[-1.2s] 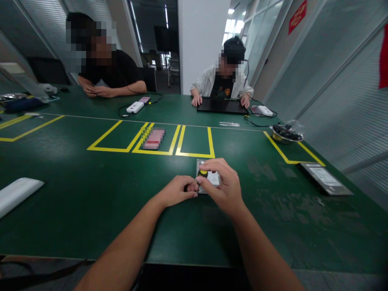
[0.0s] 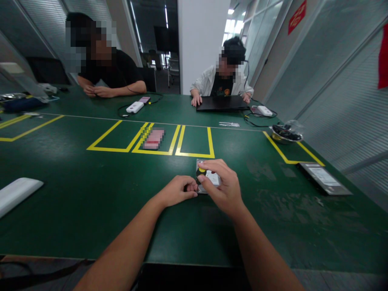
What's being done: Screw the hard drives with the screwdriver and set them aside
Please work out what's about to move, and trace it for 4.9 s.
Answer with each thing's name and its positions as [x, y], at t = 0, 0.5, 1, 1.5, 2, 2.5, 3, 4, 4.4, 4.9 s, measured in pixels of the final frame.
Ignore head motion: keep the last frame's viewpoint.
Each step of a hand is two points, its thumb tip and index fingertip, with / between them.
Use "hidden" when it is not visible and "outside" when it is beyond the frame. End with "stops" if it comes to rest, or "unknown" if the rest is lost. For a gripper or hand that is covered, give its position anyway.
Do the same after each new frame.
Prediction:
black and yellow screwdriver: [201, 175] [201, 175] [209, 169] [251, 167] [251, 180] [249, 177] [245, 165] stops
left hand: [197, 194]/[195, 193] [197, 194]/[195, 192] [186, 192]/[195, 189] [186, 187]/[192, 185] [186, 180]/[191, 181] [189, 171]/[191, 169] [192, 166]/[191, 172] [195, 169]/[190, 178] stops
right hand: [202, 177]/[197, 167] [201, 178]/[199, 165] [209, 169]/[208, 158] [251, 170]/[254, 159] [250, 189]/[242, 181] [242, 192]/[236, 183] [257, 186]/[254, 181] [316, 196]/[316, 197] [317, 195]/[316, 198] [319, 194]/[319, 198]

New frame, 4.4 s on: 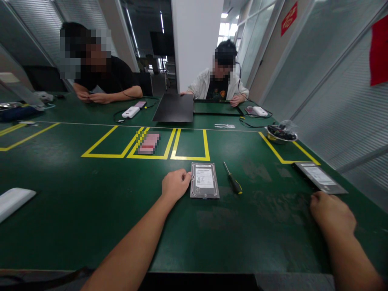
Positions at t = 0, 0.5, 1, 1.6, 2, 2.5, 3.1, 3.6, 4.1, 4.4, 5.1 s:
left hand: [189, 173]/[185, 182] [189, 173]/[185, 182] [191, 171]/[187, 180] [213, 185]/[209, 179] [213, 185]/[213, 184] [213, 186]/[214, 186] [213, 186]/[213, 186] [206, 185]/[209, 187] [208, 184]/[210, 186] [212, 186]/[213, 187] [219, 196]/[221, 195]
right hand: [312, 195]/[311, 198] [314, 194]/[315, 198] [292, 180]/[290, 185] [218, 178]/[218, 185] [215, 182]/[216, 188] [216, 182]/[218, 189] [217, 183]/[216, 190] [218, 185]/[216, 190] [223, 181]/[220, 186] [226, 179]/[222, 183] [233, 181]/[235, 179]

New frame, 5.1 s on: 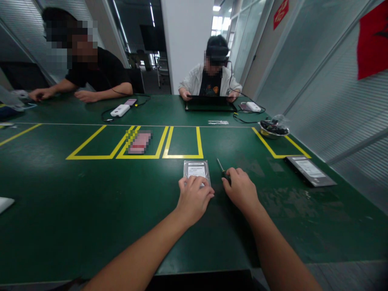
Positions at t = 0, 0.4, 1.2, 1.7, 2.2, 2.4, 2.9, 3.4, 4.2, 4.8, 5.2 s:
black and yellow screwdriver: [224, 173] [224, 173] [224, 173] [224, 173] [224, 174] [225, 173] [240, 167] [231, 177] [228, 179] [218, 176] [215, 176]
left hand: [211, 194]/[213, 193] [212, 195]/[213, 194] [211, 195]/[212, 191] [206, 206]/[202, 185] [200, 211]/[197, 184] [204, 212]/[201, 186] [210, 197]/[209, 195] [209, 196]/[211, 194] [209, 196]/[210, 195] [209, 197]/[208, 194] [208, 197]/[207, 193]
right hand: [225, 178]/[228, 176] [225, 179]/[228, 176] [226, 181]/[228, 177] [227, 182]/[228, 177] [228, 182]/[228, 177] [228, 177]/[228, 172] [246, 164]/[246, 157] [235, 172]/[239, 161] [229, 176]/[233, 163] [219, 178]/[216, 163] [213, 179]/[213, 168]

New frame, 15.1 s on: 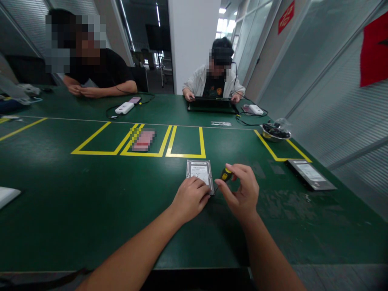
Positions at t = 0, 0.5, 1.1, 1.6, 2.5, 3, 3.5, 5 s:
left hand: [209, 196]/[210, 193] [209, 196]/[210, 193] [209, 196]/[209, 193] [209, 196]/[209, 194] [209, 196]/[209, 193] [209, 196]/[209, 194] [209, 196]/[209, 193] [212, 194]/[218, 187]

